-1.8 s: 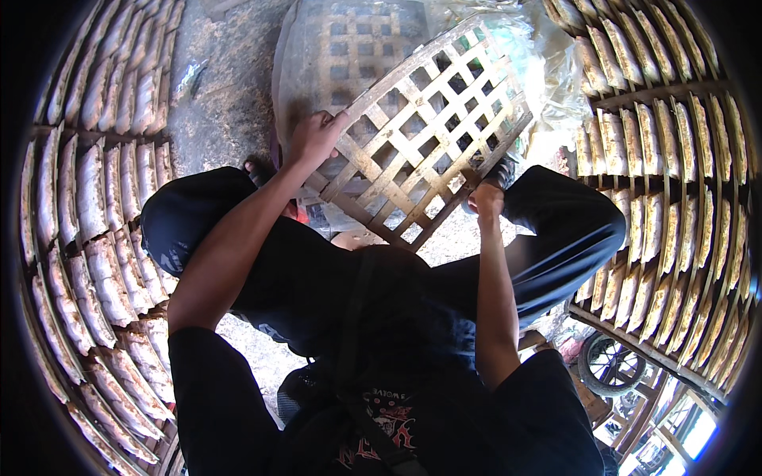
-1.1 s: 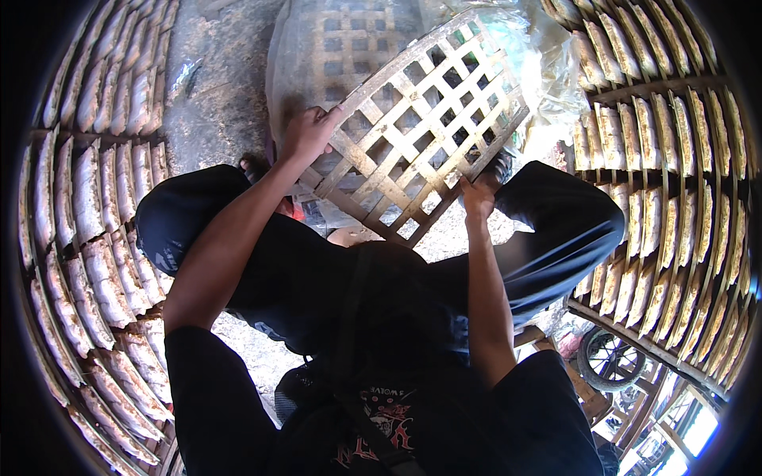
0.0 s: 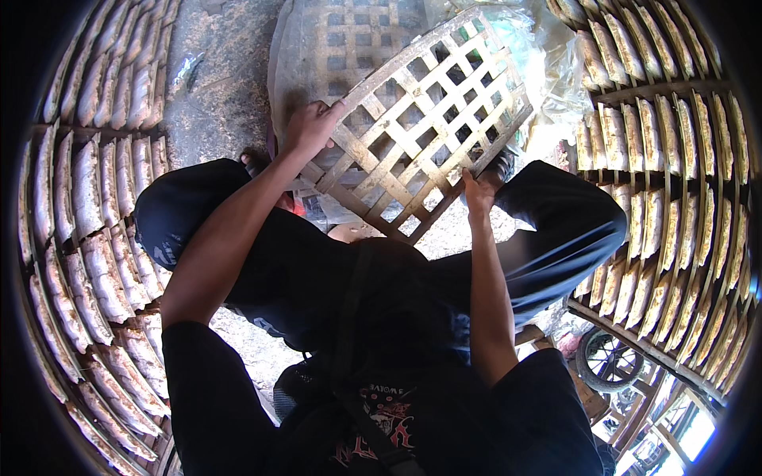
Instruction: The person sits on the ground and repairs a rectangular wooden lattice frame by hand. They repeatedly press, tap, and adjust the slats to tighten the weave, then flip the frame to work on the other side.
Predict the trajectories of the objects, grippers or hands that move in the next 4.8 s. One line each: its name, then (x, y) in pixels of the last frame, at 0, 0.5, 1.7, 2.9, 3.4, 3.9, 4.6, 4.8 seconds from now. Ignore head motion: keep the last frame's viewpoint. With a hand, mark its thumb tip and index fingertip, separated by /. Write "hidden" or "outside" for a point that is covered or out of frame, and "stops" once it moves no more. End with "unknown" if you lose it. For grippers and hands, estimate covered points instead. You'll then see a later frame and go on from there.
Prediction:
left hand: (342, 101)/(330, 124) (344, 101)/(331, 123) (339, 100)/(327, 122) (325, 107)/(317, 123) (327, 107)/(316, 123) (331, 106)/(322, 123) (318, 106)/(314, 124) (320, 105)/(316, 123)
right hand: (464, 173)/(478, 173) (455, 183)/(471, 178) (445, 234)/(472, 200) (503, 164)/(498, 134) (513, 152)/(514, 120) (522, 130)/(523, 104) (517, 118)/(517, 116) (520, 119)/(519, 116)

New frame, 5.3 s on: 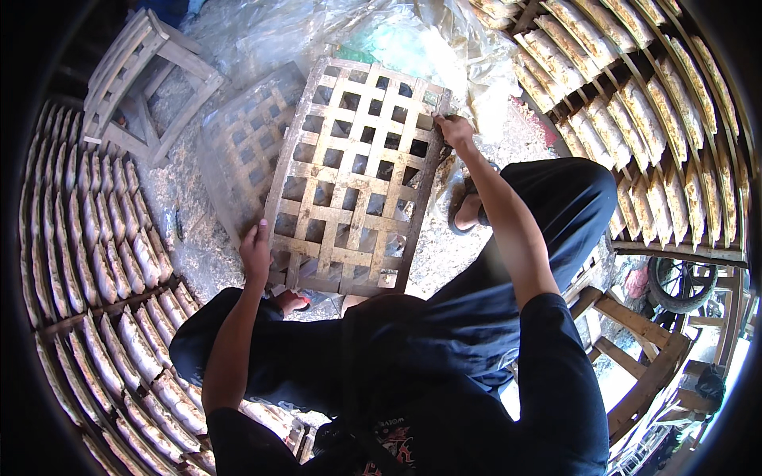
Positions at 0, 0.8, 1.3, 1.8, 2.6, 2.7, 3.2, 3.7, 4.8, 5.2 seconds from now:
right hand: (436, 114)/(441, 123) (425, 148)/(431, 135) (423, 161)/(433, 147) (450, 159)/(439, 126) (476, 167)/(448, 138) (470, 187)/(439, 160) (467, 193)/(432, 170) (462, 199)/(429, 184) (457, 210)/(426, 193) (458, 215)/(420, 204)

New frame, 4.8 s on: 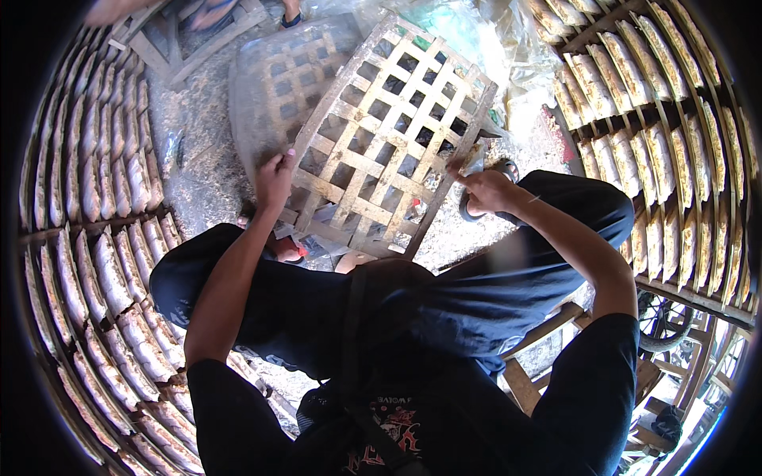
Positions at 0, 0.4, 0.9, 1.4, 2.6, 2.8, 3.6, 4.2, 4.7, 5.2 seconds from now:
woven bamboo lattice frame: (386, 133) (389, 135) (387, 138) (389, 139) (320, 102) (320, 108) stops
clear plastic sheet: (524, 55) (524, 55) (524, 55) (524, 55) (524, 55) (524, 55) (524, 55) (524, 55) (527, 16) outside
left hand: (291, 149)/(289, 161) (289, 148)/(288, 160) (290, 149)/(286, 154) (291, 146)/(288, 159) (254, 162)/(271, 173) (263, 164)/(270, 178) (332, 219)/(347, 198) (328, 329)/(331, 312) (252, 296)/(258, 280) (313, 270)/(323, 266)
right hand: (476, 193)/(451, 170) (476, 198)/(444, 178) (474, 202)/(448, 187) (462, 230)/(441, 227) (402, 95)/(407, 104) (399, 102)/(407, 102) (511, 96)/(525, 106) (516, 87)/(525, 90) (524, 59)/(525, 62) (513, 73)/(516, 79)

